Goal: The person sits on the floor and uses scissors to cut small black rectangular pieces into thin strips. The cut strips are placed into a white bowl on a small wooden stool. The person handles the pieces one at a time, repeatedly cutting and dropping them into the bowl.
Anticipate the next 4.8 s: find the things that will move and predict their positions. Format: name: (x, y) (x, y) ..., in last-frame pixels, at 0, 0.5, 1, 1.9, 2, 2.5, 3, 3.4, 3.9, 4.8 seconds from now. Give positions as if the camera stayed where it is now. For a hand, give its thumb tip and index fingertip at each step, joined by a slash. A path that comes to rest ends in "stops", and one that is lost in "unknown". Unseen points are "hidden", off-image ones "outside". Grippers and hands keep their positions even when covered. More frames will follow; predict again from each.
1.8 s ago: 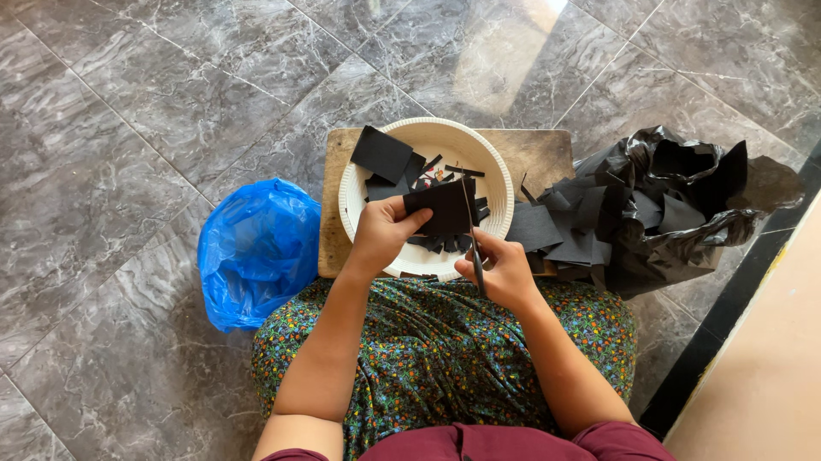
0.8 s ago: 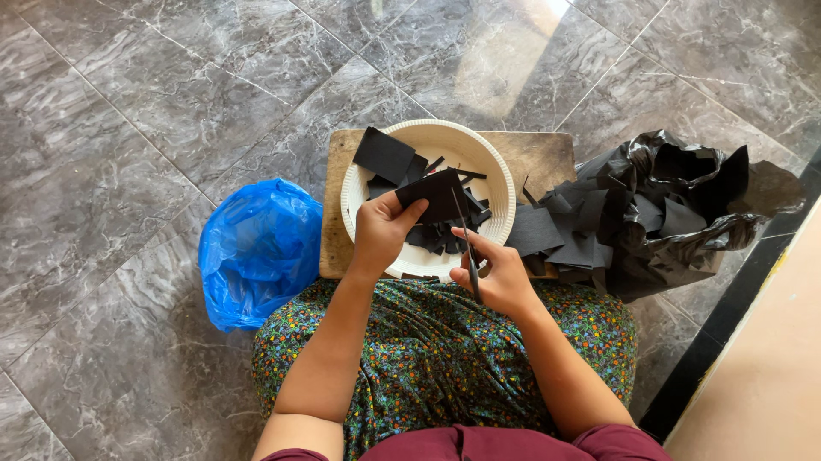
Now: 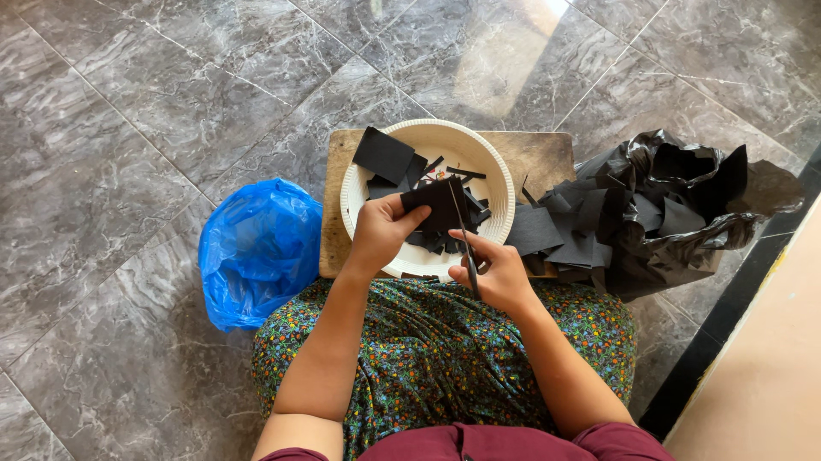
left hand: (426, 210)/(430, 201) (427, 208)/(430, 200) (426, 204)/(428, 193) (434, 212)/(438, 201) (434, 210)/(437, 201) (430, 204)/(434, 193) (439, 214)/(445, 206) (436, 209)/(440, 206) (428, 204)/(432, 194) (446, 213)/(450, 209)

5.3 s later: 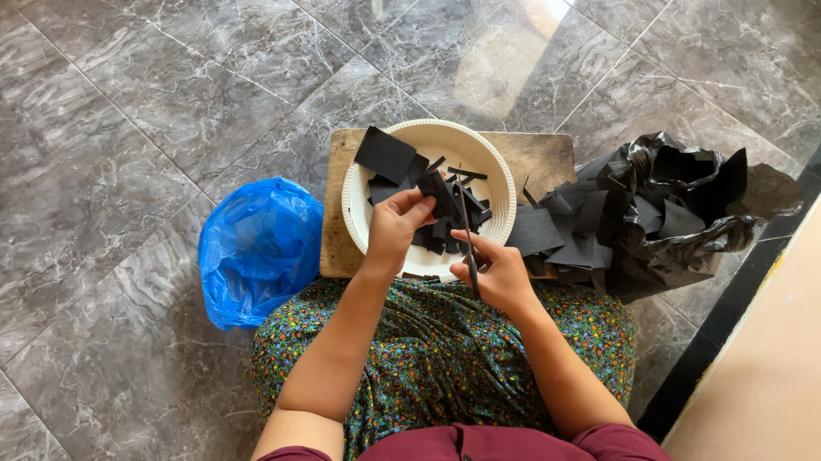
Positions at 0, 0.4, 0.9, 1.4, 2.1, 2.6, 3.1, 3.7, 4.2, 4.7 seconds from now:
black-handled scissors: (468, 242) (459, 250) (459, 246) (460, 241) (485, 234) (479, 235) (480, 241) (487, 228) (492, 228) (484, 228)
black rectangular piece: (386, 154) (386, 154) (386, 154) (386, 154) (384, 158) (395, 142) (461, 172) (463, 171) (472, 190) (450, 191)
left hand: (430, 199)/(436, 193) (436, 203)/(438, 197) (436, 208)/(436, 205) (440, 212)/(438, 211) (367, 163)/(351, 148) (368, 151)/(366, 146) (427, 187)/(427, 182) (430, 187)/(429, 181) (439, 200)/(439, 193) (423, 202)/(423, 195)
right hand: (451, 267)/(455, 231) (442, 279)/(450, 232) (442, 278)/(450, 239) (444, 271)/(451, 242) (463, 256)/(470, 226) (459, 258)/(466, 229) (461, 263)/(466, 225) (462, 250)/(469, 227) (469, 249)/(475, 220) (462, 247)/(464, 228)

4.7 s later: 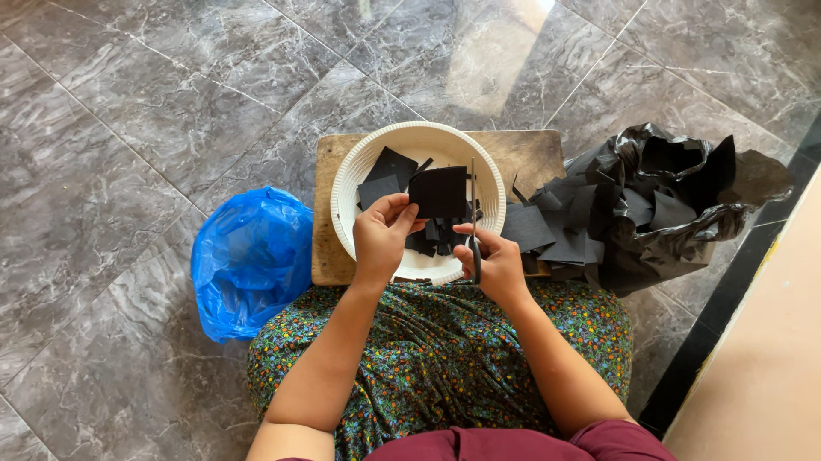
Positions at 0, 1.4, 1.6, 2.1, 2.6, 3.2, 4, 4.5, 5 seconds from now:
black-handled scissors: (475, 228) (470, 232) (469, 234) (460, 246) (459, 239) (467, 237) (454, 240) (461, 237) (456, 244)
left hand: (412, 204)/(412, 197) (420, 210)/(421, 202) (418, 208)/(419, 200) (408, 205)/(408, 198) (411, 206)/(411, 199) (422, 213)/(423, 204) (414, 208)/(414, 200) (425, 215)/(424, 206) (413, 208)/(412, 199)
right hand: (454, 248)/(456, 228) (449, 255)/(454, 229) (449, 255)/(453, 230) (441, 271)/(446, 225) (442, 267)/(446, 235) (447, 259)/(451, 231) (437, 269)/(442, 236) (441, 261)/(448, 232) (439, 272)/(447, 223)

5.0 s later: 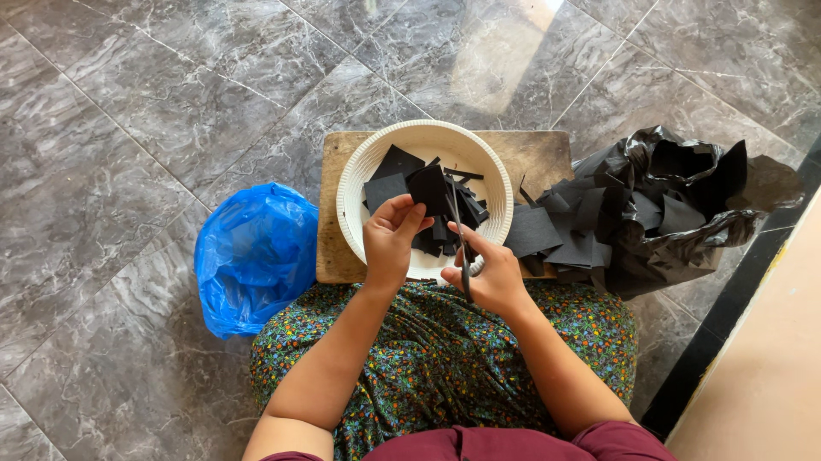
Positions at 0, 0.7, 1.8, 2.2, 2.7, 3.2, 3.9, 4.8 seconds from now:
black-handled scissors: (462, 245) (459, 244) (453, 255) (453, 248) (455, 247) (462, 241) (515, 211) (500, 220)
black rectangular piece: (428, 191) (437, 198) (430, 200) (428, 193) (439, 204) (447, 194) hidden hidden
small stack of black rectangular pieces: (390, 179) (390, 179) (390, 179) (390, 179) (390, 179) (390, 179) (397, 183) (407, 149)
left hand: (419, 208)/(418, 199) (431, 214)/(430, 206) (427, 213)/(429, 208) (429, 212)/(432, 206) (440, 217)/(443, 217) (445, 201)/(445, 200) (391, 190)/(380, 168) (401, 166)/(382, 146)
right hand: (444, 273)/(453, 224) (439, 273)/(446, 233) (435, 282)/(447, 230) (433, 277)/(443, 239) (437, 275)/(452, 239) (446, 264)/(449, 247) (489, 233)/(498, 203) (478, 237)/(484, 212)

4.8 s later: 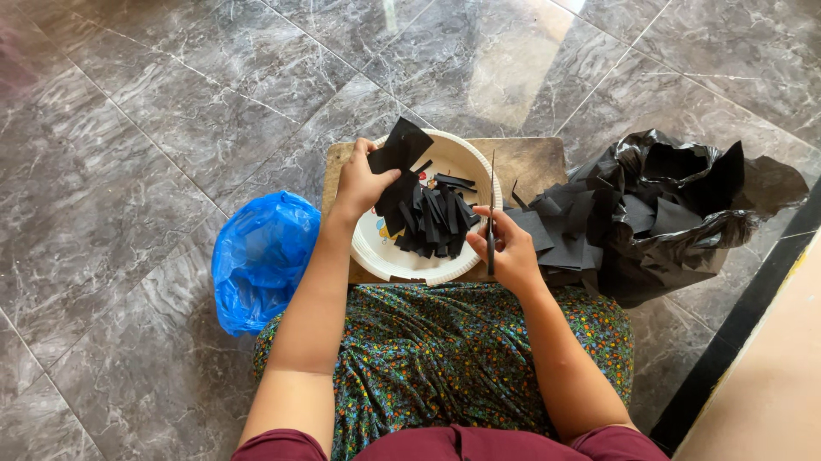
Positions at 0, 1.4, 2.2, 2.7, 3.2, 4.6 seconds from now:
black-handled scissors: (491, 219) (478, 226) (485, 218) (494, 201) (497, 192) (482, 237)
small stack of black rectangular pieces: (399, 152) (390, 160) (400, 156) (427, 195) (428, 205) (439, 228)
left hand: (396, 169)/(378, 151) (385, 152)/(376, 146) (395, 160)/(388, 154) (419, 201)/(420, 190) (417, 206)/(408, 193) (428, 215)/(433, 203)
right hand: (469, 237)/(476, 212) (458, 243)/(465, 213) (461, 233)/(471, 203) (458, 213)/(472, 190) (472, 209)/(480, 186) (466, 242)/(473, 220)

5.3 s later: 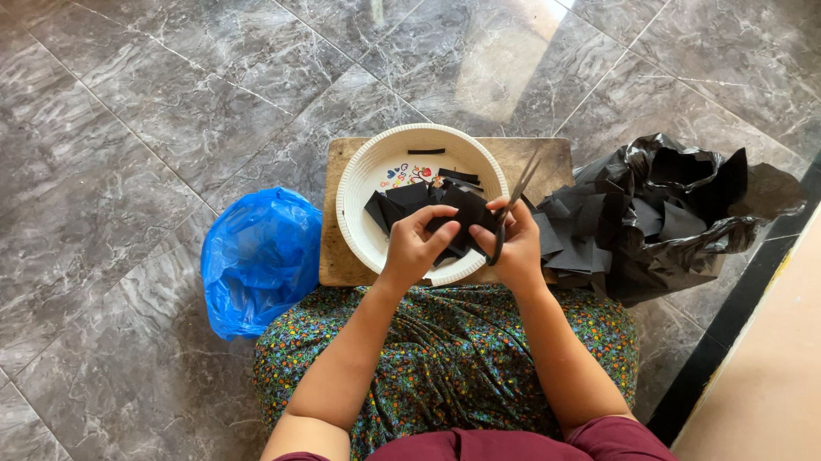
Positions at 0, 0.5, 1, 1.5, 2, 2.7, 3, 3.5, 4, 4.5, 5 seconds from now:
black-handled scissors: (512, 206) (513, 205) (523, 207) (523, 216) (480, 239) (466, 235) (470, 240) (466, 235) (471, 238) (459, 240) (465, 235)
small stack of black rectangular pieces: (463, 220) (460, 220) (460, 224) (460, 232) (401, 178) (419, 190) (433, 201) (427, 200) (413, 190) (420, 194) (437, 207)
left hand: (455, 228)/(454, 214) (454, 227)/(454, 212) (452, 229)/(451, 202) (449, 233)/(454, 223) (394, 193)/(395, 182) (413, 199)/(416, 189) (424, 208)/(428, 197) (421, 206)/(423, 196) (409, 197)/(412, 189) (418, 201)/(419, 188) (432, 211)/(435, 201)
right hand: (474, 232)/(490, 208) (480, 238)/(490, 209) (488, 224)/(505, 201) (489, 223)/(512, 200) (465, 260)/(466, 216) (449, 263)/(452, 233) (452, 262)/(454, 230) (448, 260)/(450, 234) (452, 261)/(452, 230) (443, 267)/(448, 235) (446, 259)/(453, 232)

